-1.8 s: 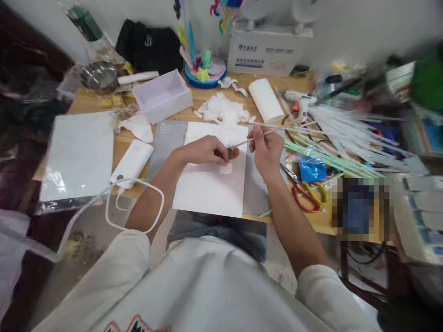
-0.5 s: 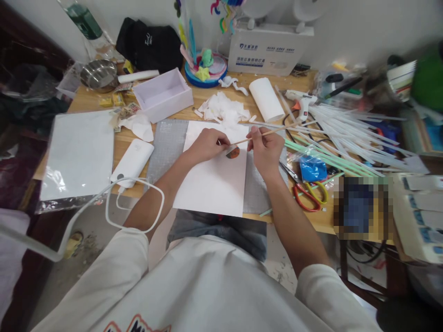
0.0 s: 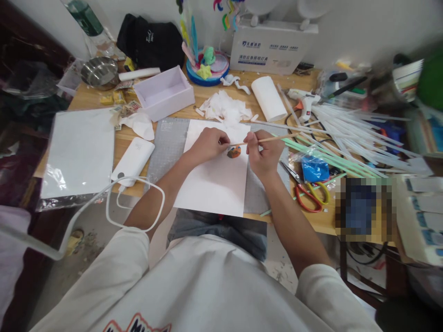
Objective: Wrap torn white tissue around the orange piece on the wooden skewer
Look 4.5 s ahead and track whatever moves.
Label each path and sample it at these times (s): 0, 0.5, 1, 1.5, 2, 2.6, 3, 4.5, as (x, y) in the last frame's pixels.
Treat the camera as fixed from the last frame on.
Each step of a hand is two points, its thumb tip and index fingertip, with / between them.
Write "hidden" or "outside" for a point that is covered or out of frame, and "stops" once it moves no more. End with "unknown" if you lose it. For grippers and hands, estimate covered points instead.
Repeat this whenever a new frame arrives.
wooden skewer with orange piece: (263, 140) (263, 140) (241, 129) (266, 138) (270, 136) (265, 138) (265, 135) (264, 139)
torn white tissue piece: hidden hidden hidden hidden hidden (214, 110) (225, 142) (233, 148)
left hand: (228, 146)/(230, 147) (226, 146)/(229, 147) (223, 143)/(228, 148) (220, 131)/(228, 129) (227, 126)/(230, 125) (221, 110)/(223, 112) (224, 145)/(225, 142) (227, 146)/(228, 149)
right hand: (250, 132)/(246, 148) (243, 134)/(247, 151) (226, 130)/(236, 145) (280, 119)/(259, 137) (283, 117)/(258, 132) (273, 123)/(255, 140) (256, 128)/(246, 143) (245, 134)/(244, 149)

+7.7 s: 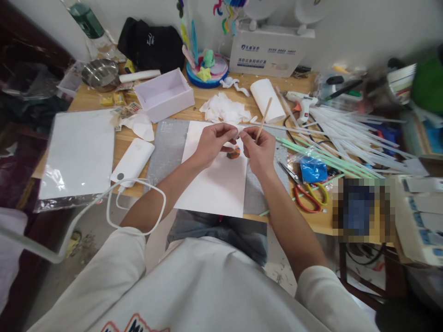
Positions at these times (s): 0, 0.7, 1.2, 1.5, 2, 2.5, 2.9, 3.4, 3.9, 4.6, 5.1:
torn white tissue piece: (239, 143) (239, 142) (240, 141) (238, 137) (240, 135) (241, 134) (239, 135) (241, 134) (238, 136) (220, 163) (223, 163)
left hand: (240, 130)/(236, 134) (240, 132)/(236, 134) (246, 130)/(240, 136) (236, 133)/(237, 124) (243, 139)/(242, 134) (240, 139)/(242, 130) (237, 137)/(238, 127) (242, 135)/(236, 135) (239, 137)/(238, 131) (222, 160)/(224, 160) (224, 161)/(227, 161)
right hand: (240, 132)/(242, 136) (240, 132)/(241, 138) (239, 133)/(240, 138) (240, 135)/(242, 140) (242, 133)/(244, 139) (240, 135)/(244, 139) (241, 136)/(245, 139) (242, 134)/(245, 139) (239, 138)/(241, 142) (254, 126)/(245, 142) (255, 126)/(246, 141)

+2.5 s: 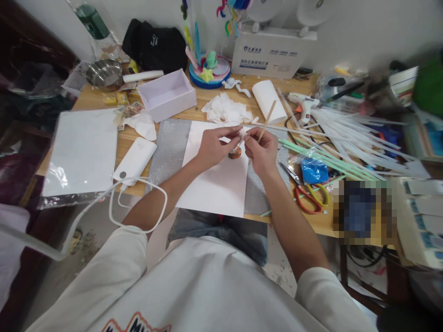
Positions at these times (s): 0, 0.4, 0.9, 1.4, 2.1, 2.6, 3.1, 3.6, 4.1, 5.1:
torn white tissue piece: (242, 134) (241, 135) (243, 135) (240, 136) (221, 162) (224, 163) (224, 159) (226, 157) (229, 152) (233, 151)
left hand: (242, 139)/(243, 130) (239, 137)/(240, 127) (244, 136)/(238, 135) (241, 137)/(239, 131) (223, 160)/(225, 160) (226, 161)/(228, 161) (224, 157)/(229, 155) (226, 155)/(230, 154) (229, 150)/(231, 151) (229, 148)/(232, 150)
right hand: (242, 135)/(246, 139) (243, 136)/(246, 139) (244, 134)/(247, 139) (241, 138)/(243, 142) (256, 127)/(247, 142) (257, 127)/(248, 141) (253, 130)/(245, 144) (253, 129)/(246, 141) (259, 129)/(249, 142) (244, 137)/(243, 150)

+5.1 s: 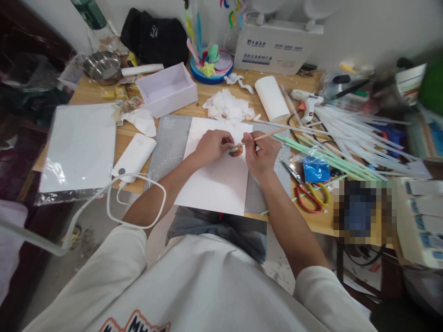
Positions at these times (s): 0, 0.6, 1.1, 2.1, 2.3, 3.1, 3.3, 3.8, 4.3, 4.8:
wooden skewer with orange piece: (263, 136) (251, 131) (263, 137) (264, 137) (261, 136) (263, 138) (260, 136) (262, 137) (265, 139) (271, 139)
left hand: (230, 146)/(232, 147) (225, 146)/(230, 147) (228, 148)/(233, 148) (228, 147)/(234, 148) (228, 147)/(234, 148) (226, 146)/(234, 148) (226, 146)/(234, 147) (226, 146)/(234, 147) (227, 147)/(234, 148) (198, 108)/(204, 105)
right hand: (246, 134)/(244, 147) (235, 133)/(237, 147) (248, 133)/(245, 146) (252, 132)/(248, 147) (247, 132)/(246, 147) (251, 133)/(246, 147) (246, 133)/(244, 148) (248, 133)/(245, 147) (256, 132)/(249, 145) (278, 128)/(259, 141)

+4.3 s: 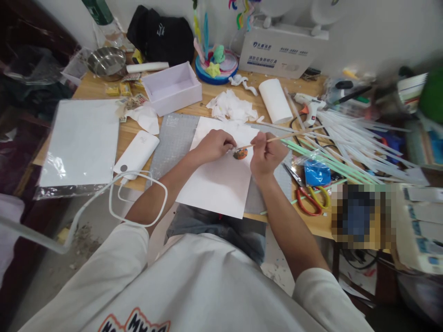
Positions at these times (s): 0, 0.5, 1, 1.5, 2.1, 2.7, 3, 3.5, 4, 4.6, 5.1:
torn white tissue piece: hidden hidden hidden hidden hidden hidden (216, 94) (236, 144) (238, 153) (233, 172) (239, 153)
left hand: (230, 147)/(237, 148) (203, 107)/(209, 104) (212, 111)/(215, 106) (212, 104)/(218, 101) (213, 110)/(214, 115) (214, 113)/(210, 115) (213, 100)/(213, 101) (231, 148)/(236, 138) (236, 154)/(237, 153) (233, 173)/(234, 170) (235, 152)/(237, 154)
right hand: (262, 133)/(253, 146) (283, 130)/(263, 142) (280, 129)/(262, 143) (263, 131)/(251, 147) (264, 130)/(251, 145) (266, 129)/(253, 145) (266, 130)/(252, 145) (262, 129)/(251, 143) (266, 129)/(253, 143) (283, 129)/(261, 143) (271, 132)/(255, 147)

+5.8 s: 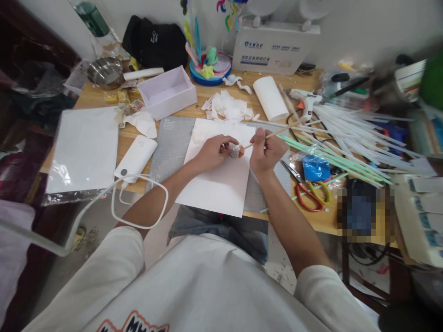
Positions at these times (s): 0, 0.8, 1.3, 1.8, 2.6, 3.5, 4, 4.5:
wooden skewer with orange piece: (269, 136) (271, 141) (269, 138) (264, 138) (259, 139) (262, 137) (268, 137) (264, 135)
torn white tissue piece: hidden hidden hidden hidden hidden hidden (208, 105) (210, 94)
left hand: (231, 151)/(238, 147) (230, 152)/(231, 154) (234, 153)/(231, 156) (227, 150)/(228, 154) (226, 150)/(227, 153) (237, 156)/(232, 149) (206, 111)/(206, 108) (209, 95)/(206, 102)
right hand: (263, 129)/(251, 145) (271, 131)/(256, 145) (262, 132)/(251, 147) (246, 137)/(245, 152) (243, 136)/(244, 151) (262, 127)/(250, 142) (272, 124)/(256, 140) (258, 125)/(250, 145)

